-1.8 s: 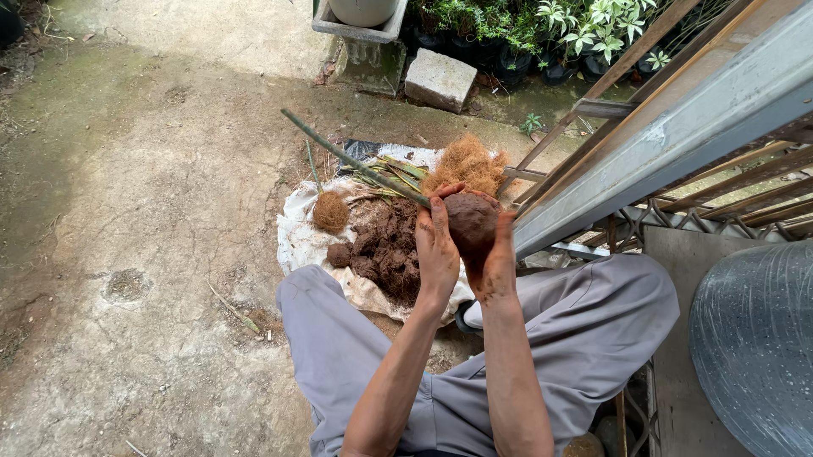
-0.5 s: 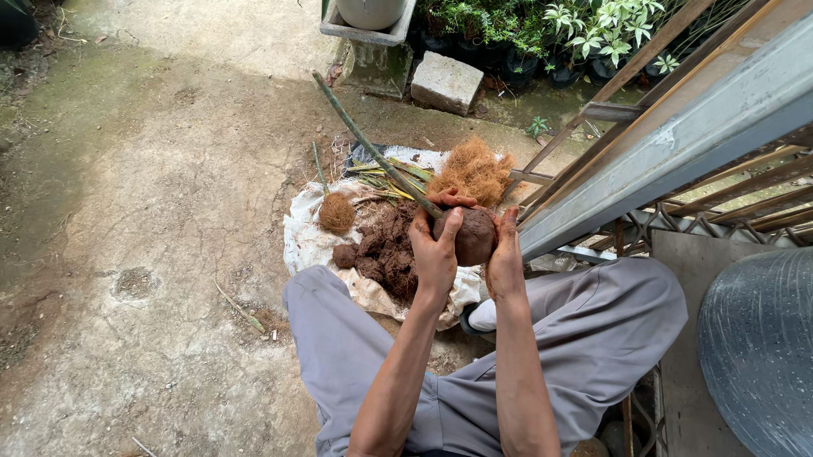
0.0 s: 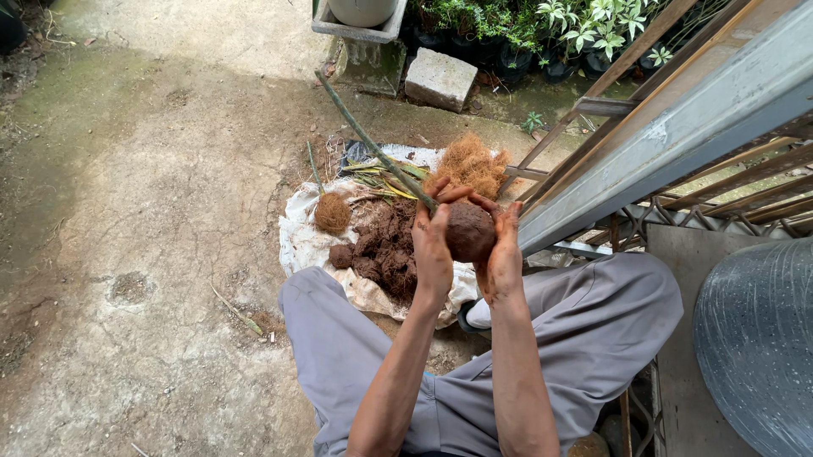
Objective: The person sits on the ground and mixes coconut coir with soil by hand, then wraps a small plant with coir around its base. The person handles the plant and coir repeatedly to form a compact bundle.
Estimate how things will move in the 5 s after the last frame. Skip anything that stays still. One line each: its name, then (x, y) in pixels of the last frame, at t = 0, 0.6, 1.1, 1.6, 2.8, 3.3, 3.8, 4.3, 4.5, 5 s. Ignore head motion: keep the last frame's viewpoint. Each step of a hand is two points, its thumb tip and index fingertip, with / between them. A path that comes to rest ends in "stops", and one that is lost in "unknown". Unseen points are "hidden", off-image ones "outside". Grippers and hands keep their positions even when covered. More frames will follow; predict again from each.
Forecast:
soil ball with green plant cutting: (467, 230) (466, 239) (465, 214) (480, 222) (464, 235) (460, 232) (443, 233) (448, 233) (451, 234) (455, 233)
left hand: (445, 206)/(456, 189) (422, 224)/(455, 208) (431, 200)/(449, 189) (445, 201)/(464, 198) (450, 215)/(442, 176) (450, 211)/(443, 192) (445, 207)/(447, 209) (469, 222)/(424, 169) (470, 219)/(424, 165) (466, 212)/(464, 209)
right hand: (522, 207)/(476, 200) (529, 209)/(482, 198) (473, 247)/(487, 188) (463, 240)/(495, 195) (509, 243)/(470, 207) (526, 218)/(498, 179) (460, 212)/(444, 210) (480, 207)/(446, 218) (478, 206)/(459, 212) (486, 206)/(452, 214)

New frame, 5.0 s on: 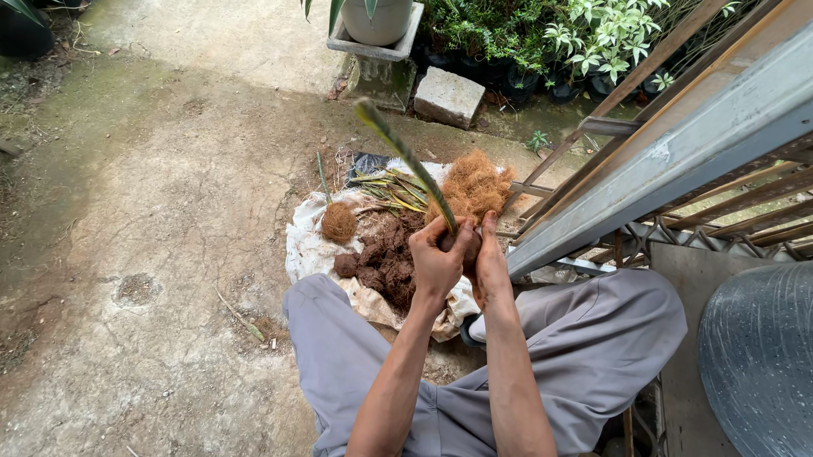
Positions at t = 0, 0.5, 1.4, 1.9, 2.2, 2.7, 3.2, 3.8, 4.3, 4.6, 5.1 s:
soil ball with green plant cutting: (461, 242) (468, 243) (466, 238) (491, 239) (465, 243) (467, 254) (471, 245) (453, 245) (475, 248) (479, 240) (467, 236)
left hand: (473, 222)/(471, 219) (439, 217)/(456, 192) (440, 213)/(463, 218) (464, 216)/(484, 212) (428, 209)/(454, 205) (455, 217)/(461, 206) (455, 213)/(473, 204) (439, 214)/(454, 211) (445, 205)/(465, 212) (451, 206)/(481, 199) (417, 206)/(460, 202)
right hand: (492, 217)/(458, 224) (493, 218)/(467, 219) (473, 243)/(473, 213) (541, 251)/(531, 200) (520, 224)/(496, 191) (491, 248)/(463, 218) (488, 231)/(476, 220) (449, 239)/(446, 223) (499, 223)/(483, 219) (539, 218)/(505, 192) (492, 248)/(473, 211)

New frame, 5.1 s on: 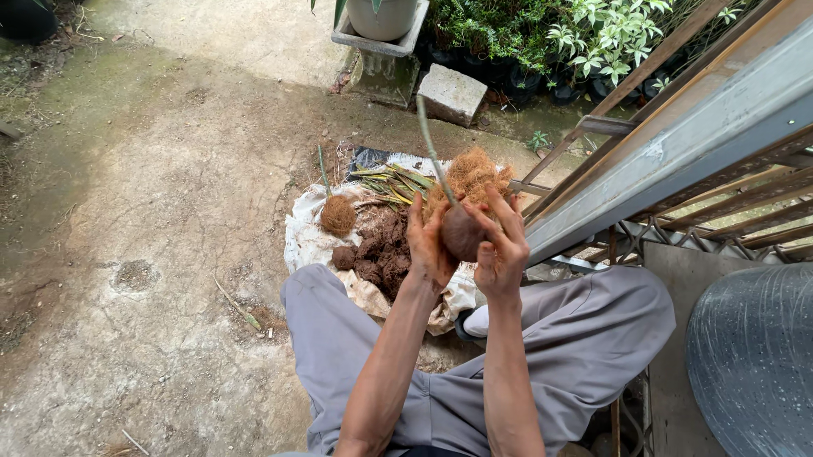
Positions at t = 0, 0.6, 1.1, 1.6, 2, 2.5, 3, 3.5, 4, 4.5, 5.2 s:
soil ball with green plant cutting: (464, 231) (461, 233) (486, 238) (481, 243) (471, 243) (472, 245) (464, 248) (474, 246) (460, 240) (448, 234) (442, 233)
left hand: (415, 200)/(457, 198) (435, 198)/(461, 201) (441, 205)/(476, 213) (461, 212)/(473, 202) (455, 211)/(468, 200) (435, 209)/(456, 214) (449, 215)/(465, 217) (430, 213)/(464, 214) (437, 211)/(455, 213) (429, 209)/(442, 206) (426, 208)/(436, 203)
right hand: (488, 241)/(470, 206) (493, 230)/(469, 198) (541, 219)/(500, 207) (530, 230)/(507, 205) (522, 232)/(486, 203) (505, 235)/(473, 221) (490, 242)/(459, 215) (515, 239)/(475, 224) (526, 229)/(503, 211) (529, 226)/(542, 201) (512, 225)/(523, 202)

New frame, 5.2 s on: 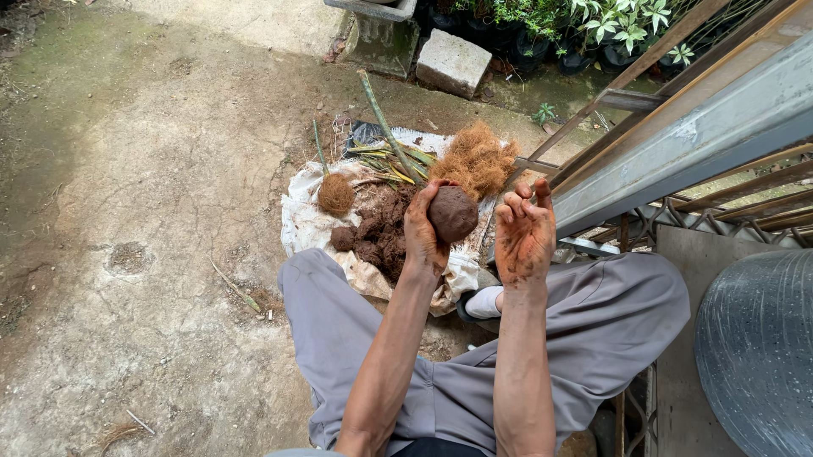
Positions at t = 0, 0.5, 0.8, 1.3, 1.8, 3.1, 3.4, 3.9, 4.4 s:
soil ball with green plant cutting: (451, 213) (450, 214) (450, 214) (449, 212) (471, 221) (459, 215) (485, 217) (430, 212) (459, 229)
left hand: (434, 187)/(444, 181) (431, 187)/(442, 181) (432, 187)/(443, 183) (431, 188)/(437, 182) (468, 195)/(469, 191) (429, 187)/(460, 182) (437, 194)/(461, 173) (401, 181)/(431, 180) (472, 202)/(458, 180)
right hand: (526, 206)/(539, 181) (515, 212)/(528, 185) (515, 213)/(526, 182) (516, 193)/(499, 176) (521, 194)/(471, 196) (473, 201)/(463, 185) (521, 194)/(480, 190) (541, 205)/(498, 177) (486, 187)/(458, 189)

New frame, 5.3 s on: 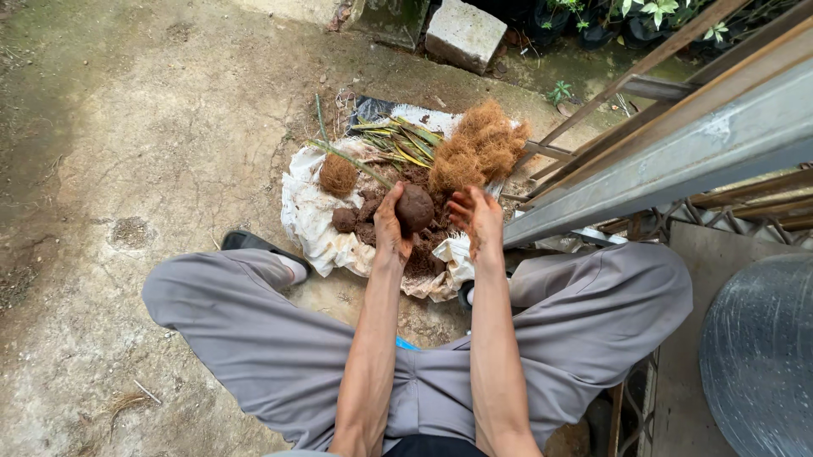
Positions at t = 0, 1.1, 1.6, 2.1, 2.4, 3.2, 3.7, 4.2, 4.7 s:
soil ball with green plant cutting: (412, 208) (405, 199) (407, 207) (405, 208) (407, 207) (416, 201) (421, 170) (422, 170) (418, 177)
left hand: (398, 189)/(404, 183) (387, 191)/(384, 190) (393, 201)/(389, 203) (390, 199)/(391, 202) (395, 197)/(398, 199) (405, 192)/(395, 196) (412, 162)/(398, 164) (412, 165)/(403, 163) (408, 169)/(395, 172)
right hand: (475, 189)/(466, 187) (426, 191)/(459, 158) (463, 178)/(441, 151) (462, 169)/(473, 157) (449, 171)/(470, 154) (461, 187)/(461, 181) (476, 187)/(459, 156) (470, 176)/(484, 158) (490, 148)/(511, 143)

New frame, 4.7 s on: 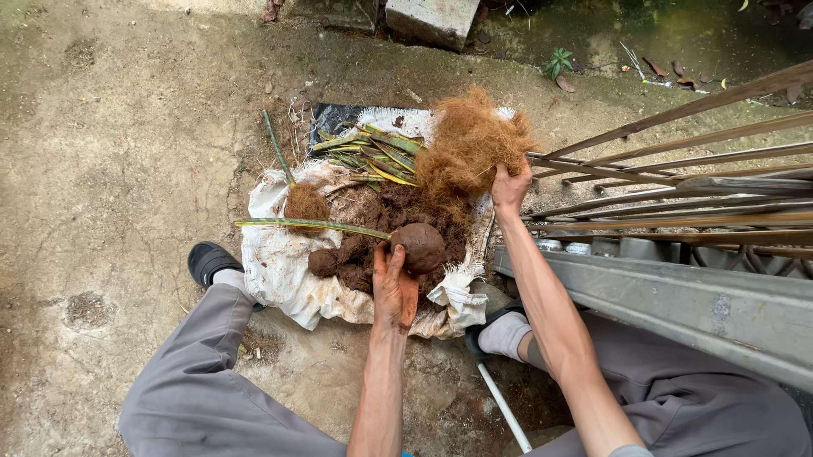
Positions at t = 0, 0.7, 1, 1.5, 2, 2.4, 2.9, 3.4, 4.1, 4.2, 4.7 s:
soil ball with green plant cutting: (417, 248) (419, 251) (416, 251) (410, 254) (408, 255) (407, 256) (407, 259) (409, 261) (393, 292) (393, 300) (392, 319)
bunch of loose coconut coir: (475, 149) (479, 147) (474, 144) (474, 147) (475, 146) (473, 144) (492, 140) (542, 130) (495, 164) (497, 168) (520, 202)
left hand: (403, 252)/(386, 235) (405, 252)/(394, 234) (400, 254)/(389, 235) (396, 254)/(382, 235) (394, 259)/(380, 238) (391, 259)/(383, 238) (391, 262)/(380, 241) (392, 267)/(383, 242) (345, 278)/(392, 252) (343, 285)/(389, 256) (356, 338)/(374, 272)
right hand: (498, 162)/(524, 150) (470, 209)/(480, 183) (483, 178)/(486, 158) (497, 168)/(517, 143) (473, 206)/(506, 162) (464, 193)/(472, 189) (506, 155)/(529, 139) (558, 136)/(543, 138) (479, 187)/(483, 162) (487, 189)/(495, 181) (547, 220)/(531, 213)

